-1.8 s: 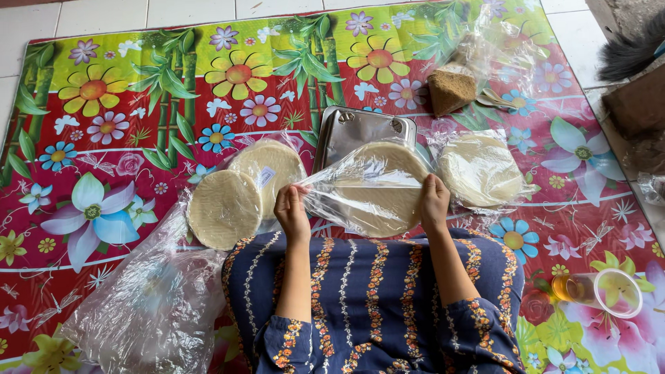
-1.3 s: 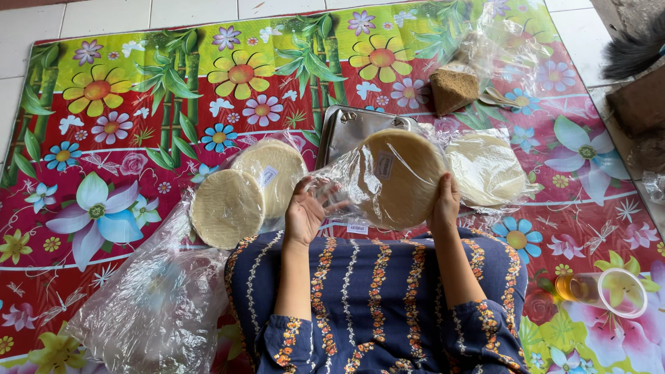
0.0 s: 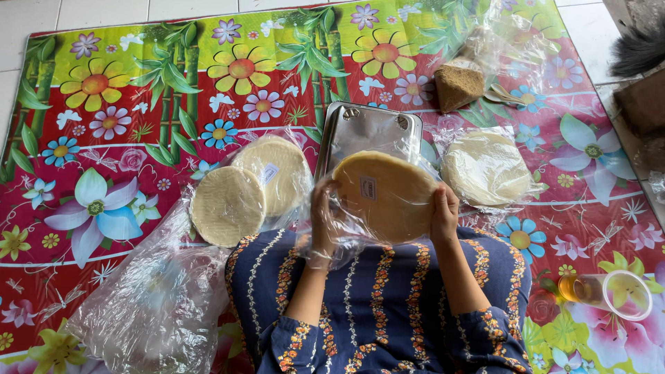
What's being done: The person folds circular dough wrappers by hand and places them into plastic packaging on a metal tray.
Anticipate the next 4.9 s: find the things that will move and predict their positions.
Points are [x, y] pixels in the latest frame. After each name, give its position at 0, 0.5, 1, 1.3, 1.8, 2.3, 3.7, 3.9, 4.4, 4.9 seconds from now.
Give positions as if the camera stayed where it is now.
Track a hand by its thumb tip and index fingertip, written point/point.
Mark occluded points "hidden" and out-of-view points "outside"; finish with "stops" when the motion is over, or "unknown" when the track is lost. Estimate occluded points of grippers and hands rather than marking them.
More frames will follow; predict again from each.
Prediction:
clear plastic bag: [369, 203] [368, 201] [366, 215] [368, 213] [375, 211] [375, 212] [514, 216] [492, 205] stops
stack of round dough wrappers: [382, 196] [376, 194] [380, 216] [382, 211] [396, 203] [389, 204] [347, 190] stops
small white paper label: [368, 188] [359, 193] [371, 211] [372, 211] hidden hidden [375, 187] [375, 184] [375, 192] [374, 211]
left hand: [346, 198]/[338, 184] [332, 196]/[327, 184] [346, 204]/[336, 199] [352, 209]/[346, 197] [358, 211]/[360, 198] [354, 210]/[354, 195] [321, 206]/[314, 199] [321, 208]/[306, 203] [318, 199]/[308, 201] [318, 206]/[298, 199]
right hand: [443, 189]/[430, 187] [422, 189]/[415, 187] [421, 183]/[412, 188] [432, 181]/[422, 187] [443, 179]/[434, 181] [430, 179]/[421, 184] outside [536, 196]/[537, 182] [387, 194]/[388, 189] [387, 231]/[391, 226]

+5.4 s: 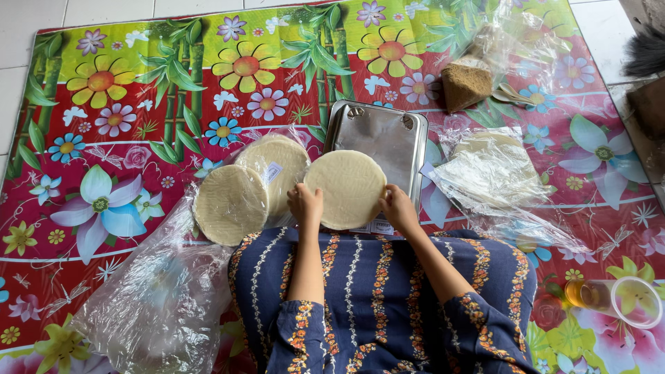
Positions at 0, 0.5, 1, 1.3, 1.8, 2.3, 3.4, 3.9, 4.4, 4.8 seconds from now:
stack of round dough wrappers: [345, 189] [341, 182] [355, 159] stops
thin stack of dough wrappers: hidden hidden hidden [349, 162] [311, 172] [305, 174] stops
thin stack of dough wrappers: hidden hidden hidden [380, 180] [409, 170] [364, 184] [369, 181] [373, 176] stops
left hand: [318, 190]/[303, 187] [305, 185]/[293, 177] [361, 188]/[359, 175] [327, 177]/[327, 175] [300, 187]/[271, 173] [332, 177]/[332, 177] [340, 181]/[341, 179] [375, 205]/[364, 185] [365, 193]/[362, 188] [373, 191]/[370, 181]
right hand: [381, 200]/[388, 187] [370, 196]/[378, 178] [362, 196]/[366, 176] [396, 180]/[390, 181] [428, 169]/[423, 167] [388, 185]/[402, 165] [361, 214]/[365, 201] [377, 194]/[373, 192] [380, 188]/[376, 190] [394, 178]/[390, 180]

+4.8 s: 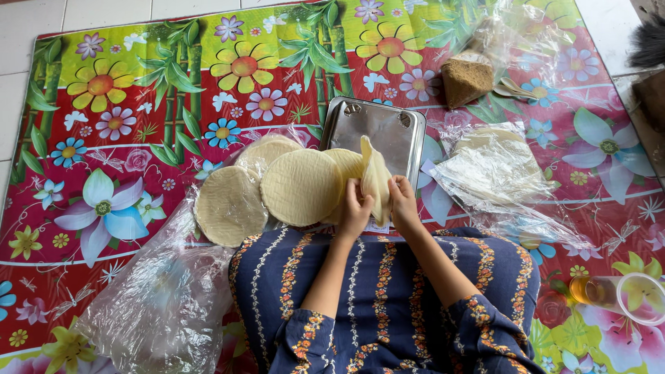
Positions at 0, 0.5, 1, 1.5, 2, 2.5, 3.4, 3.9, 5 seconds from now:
thin stack of dough wrappers: [374, 181] [374, 191] [321, 197] [338, 192] [336, 192] [335, 189] [338, 196] stops
single thin dough wrapper: hidden [380, 172] [404, 177] [400, 170] [394, 176] [390, 171] stops
left hand: [370, 195]/[368, 185] [359, 191]/[369, 197] [288, 197]/[287, 184] [346, 188]/[350, 193] [345, 186]/[347, 192] [347, 185]/[351, 193] [355, 194]/[351, 200] stops
right hand: [392, 180]/[388, 182] [394, 175]/[391, 173] [440, 160]/[434, 161] [381, 178]/[380, 164] [381, 185]/[384, 168] [356, 203]/[358, 189] [365, 194]/[358, 195] stops

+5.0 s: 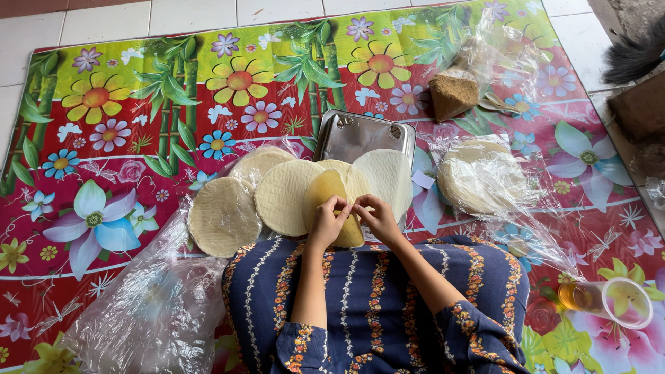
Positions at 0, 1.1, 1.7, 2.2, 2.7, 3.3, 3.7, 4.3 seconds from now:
thin stack of dough wrappers: [332, 205] [337, 204] [341, 206] [288, 204] [329, 197] [349, 195] [352, 198] [353, 206]
single thin dough wrapper: hidden [360, 199] [358, 199] [416, 189] [389, 177] [383, 181] stops
left hand: [351, 206]/[346, 207] [344, 205]/[340, 208] [342, 199]/[350, 203] [255, 212]/[254, 192] [304, 191]/[315, 182] [346, 203]/[348, 204] [345, 206]/[348, 207] [339, 201]/[340, 195]
right hand: [356, 207]/[355, 206] [375, 194]/[374, 199] [368, 195]/[366, 199] [462, 163]/[453, 166] [373, 192]/[371, 183] [349, 211]/[353, 200] [358, 205]/[358, 205] [364, 195]/[365, 201]

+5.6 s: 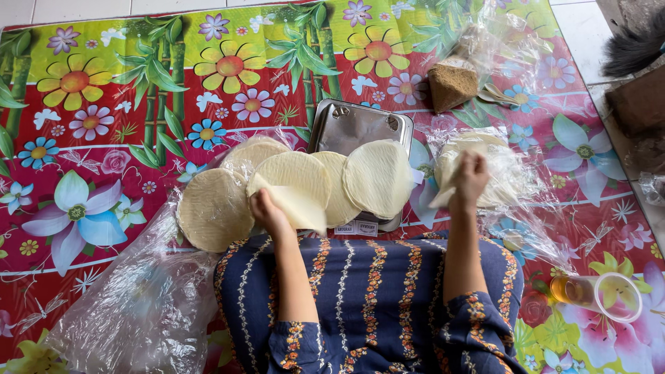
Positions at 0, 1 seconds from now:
thin stack of dough wrappers: [290, 204] [315, 185]
single thin dough wrapper: [449, 185] [382, 176]
left hand: [263, 189]/[267, 186] [332, 194]/[335, 196]
right hand: [465, 154]/[462, 154] [340, 209]/[343, 197]

